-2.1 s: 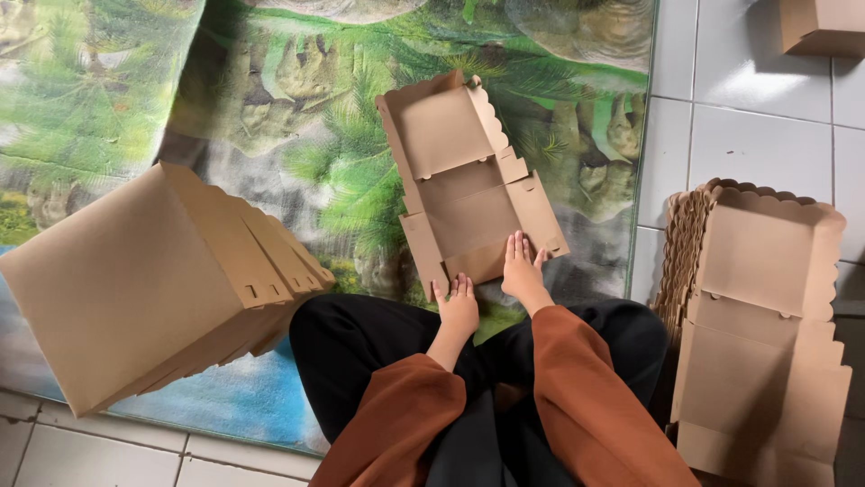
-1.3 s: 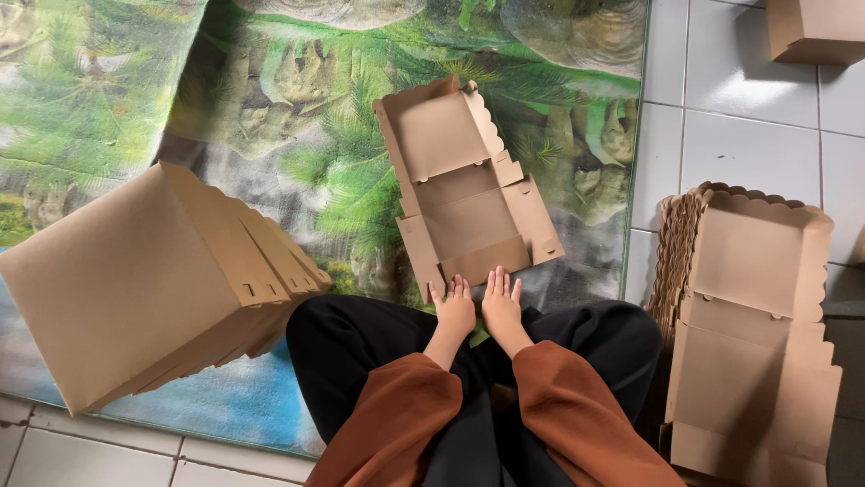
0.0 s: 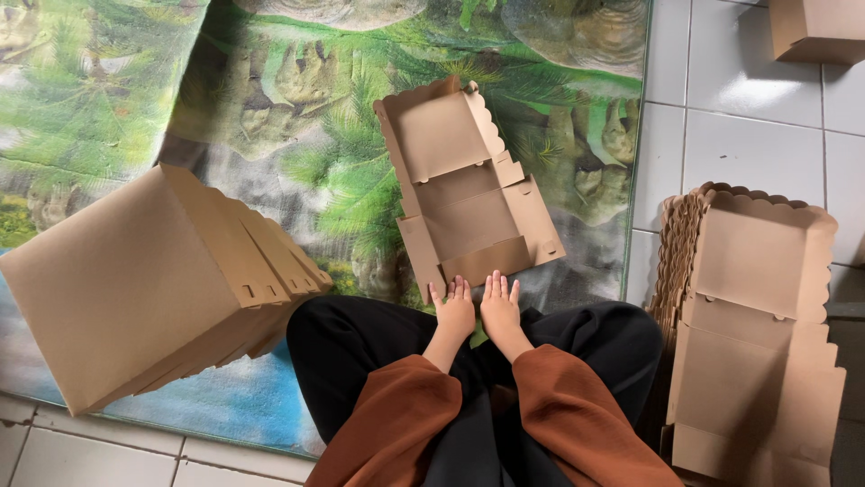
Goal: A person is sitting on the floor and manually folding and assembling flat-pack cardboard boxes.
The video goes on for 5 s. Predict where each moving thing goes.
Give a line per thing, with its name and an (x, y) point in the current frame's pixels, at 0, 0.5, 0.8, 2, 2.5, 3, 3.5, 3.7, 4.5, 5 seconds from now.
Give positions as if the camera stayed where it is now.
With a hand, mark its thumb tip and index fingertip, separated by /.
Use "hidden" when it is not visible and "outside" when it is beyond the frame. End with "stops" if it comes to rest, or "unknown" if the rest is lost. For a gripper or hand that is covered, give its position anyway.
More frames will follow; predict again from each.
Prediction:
unfolded brown cardboard box with scalloped lid: (461, 187) (461, 187) (461, 187) (461, 187) (461, 186) (458, 180) (459, 182) (459, 185) (459, 196) (436, 206)
left hand: (461, 311)/(465, 282) (460, 312)/(465, 281) (460, 313)/(465, 282) (460, 312)/(465, 282) (459, 313)/(465, 281) (464, 309)/(470, 274) (463, 307)/(473, 276) (451, 286)/(463, 272) (484, 321)/(490, 316) (492, 329)/(505, 312)
right hand: (496, 302)/(490, 277) (496, 302)/(490, 277) (496, 302)/(490, 277) (495, 301)/(490, 277) (502, 304)/(495, 269) (517, 280)/(515, 244) (479, 308)/(475, 280) (488, 315)/(473, 290) (487, 290)/(510, 277) (497, 294)/(516, 273)

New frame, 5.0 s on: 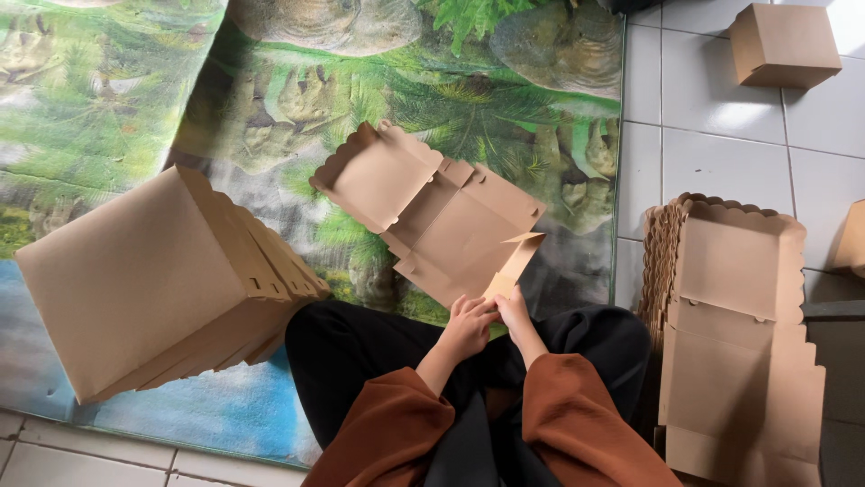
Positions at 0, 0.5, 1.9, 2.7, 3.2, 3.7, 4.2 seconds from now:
unfolded brown cardboard box with scalloped lid: (431, 214) (439, 228) (448, 240) stops
left hand: (486, 332)/(499, 316) (437, 300)/(449, 279) (483, 302)/(479, 278) (473, 299)/(479, 274) (473, 296)/(480, 274) (484, 309)/(477, 277) (483, 310)/(476, 277)
right hand: (491, 298)/(509, 279) (539, 288)/(547, 265) (497, 270)/(516, 244) (499, 313)/(483, 280) (502, 308)/(486, 280) (530, 297)/(521, 270) (534, 292)/(534, 272)

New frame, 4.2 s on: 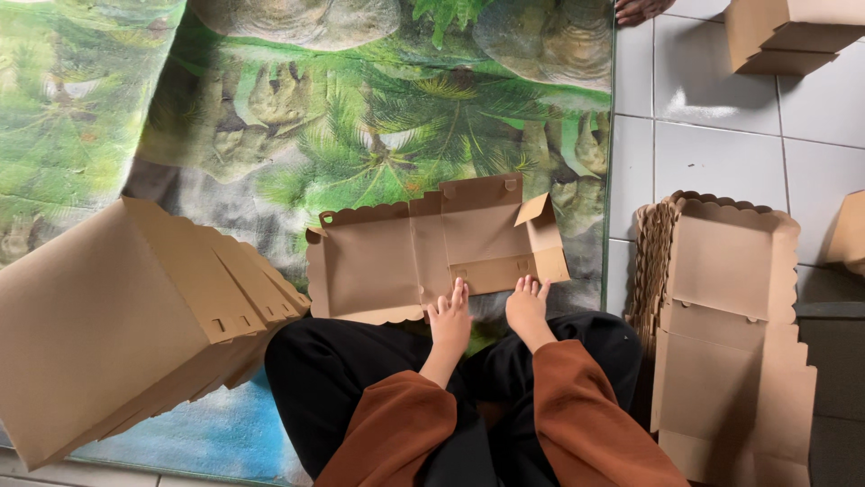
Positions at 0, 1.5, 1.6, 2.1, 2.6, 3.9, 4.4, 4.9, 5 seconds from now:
unfolded brown cardboard box with scalloped lid: (432, 250) (433, 249) (433, 249) (432, 250) (431, 250) (451, 246) stops
left hand: (471, 320)/(463, 286) (472, 308)/(475, 287) (468, 307)/(471, 287) (477, 316)/(468, 291) (439, 267)/(438, 269) (426, 309)/(435, 294) (434, 315)/(447, 289) (450, 315)/(448, 285) (451, 313)/(449, 283)
right hand: (523, 301)/(523, 279) (494, 307)/(484, 286) (498, 308)/(485, 285) (521, 305)/(518, 279) (478, 322)/(464, 287) (468, 326)/(451, 288) (463, 318)/(448, 290) (470, 313)/(455, 279) (471, 309)/(455, 277)

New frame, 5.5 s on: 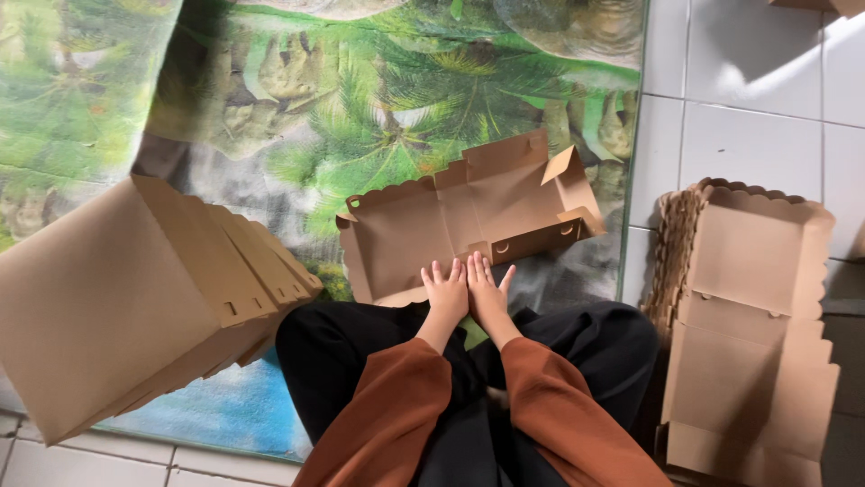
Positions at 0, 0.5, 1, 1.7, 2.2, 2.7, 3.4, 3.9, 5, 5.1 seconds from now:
unfolded brown cardboard box with scalloped lid: (466, 221) (468, 216) (501, 199) (509, 203) stops
left hand: (458, 291)/(463, 265) (447, 300)/(461, 268) (431, 296)/(429, 293) (447, 295)/(443, 294) (481, 310)/(482, 281) (478, 303)/(483, 280) (458, 320)/(467, 287) (458, 314)/(464, 288) (455, 317)/(452, 295) (456, 317)/(452, 295)
right hand: (480, 284)/(470, 258) (477, 287)/(471, 263) (524, 278)/(511, 245) (507, 290)/(493, 264) (503, 299)/(488, 264) (505, 294)/(493, 258) (507, 286)/(500, 248) (483, 298)/(475, 269) (480, 315)/(466, 288) (480, 315)/(466, 289)

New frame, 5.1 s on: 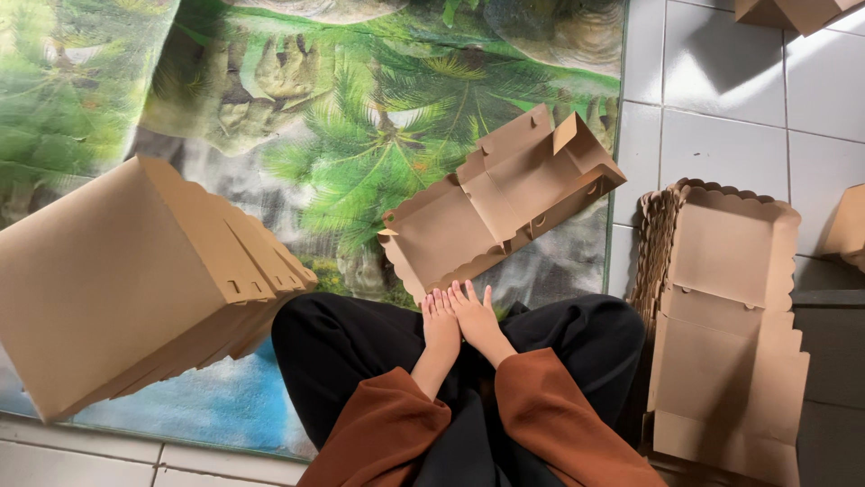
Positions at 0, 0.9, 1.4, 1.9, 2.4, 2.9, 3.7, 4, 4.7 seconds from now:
unfolded brown cardboard box with scalloped lid: (496, 203) (499, 199) (500, 196) (499, 197) (499, 199) (499, 204) (453, 190) (460, 183) (457, 179)
left hand: (447, 313)/(444, 291) (446, 320)/(444, 293) (446, 315)/(447, 293) (444, 316)/(445, 294) (444, 294)/(440, 308) (448, 304)/(445, 306) (473, 318)/(480, 295) (462, 309)/(470, 295) (459, 294)/(463, 287)
right hand: (471, 310)/(458, 284) (479, 311)/(460, 280) (499, 285)/(493, 249) (494, 272)/(492, 241) (477, 300)/(468, 275) (448, 298)/(460, 306) (484, 286)/(485, 265) (498, 269)/(502, 256) (479, 324)/(469, 296)

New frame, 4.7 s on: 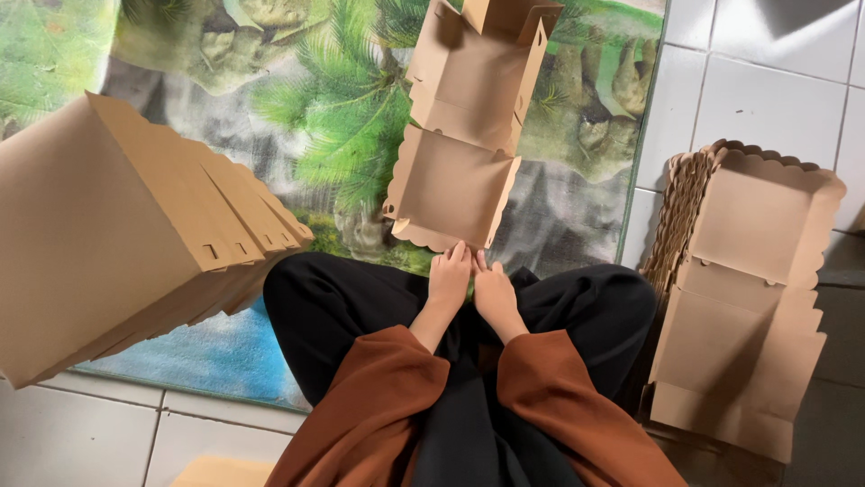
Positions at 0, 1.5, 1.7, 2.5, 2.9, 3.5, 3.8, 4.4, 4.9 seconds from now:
unfolded brown cardboard box with scalloped lid: (468, 129) (470, 127) (468, 121) (468, 115) (500, 116) (496, 122) stops
left hand: (463, 255)/(468, 248) (420, 250)/(419, 239) (396, 213)/(390, 200) (400, 198)/(400, 180) (440, 215)/(452, 200) (456, 238)/(461, 218) (458, 237)/(457, 220) (464, 255)/(472, 226) (450, 264)/(451, 257)
right hand: (483, 287)/(474, 257) (474, 268)/(475, 244) (480, 269)/(473, 243) (457, 222)/(445, 211) (447, 183)/(447, 157) (462, 188)/(457, 161) (454, 208)/(448, 168) (462, 184)/(453, 143) (445, 235)/(445, 197)

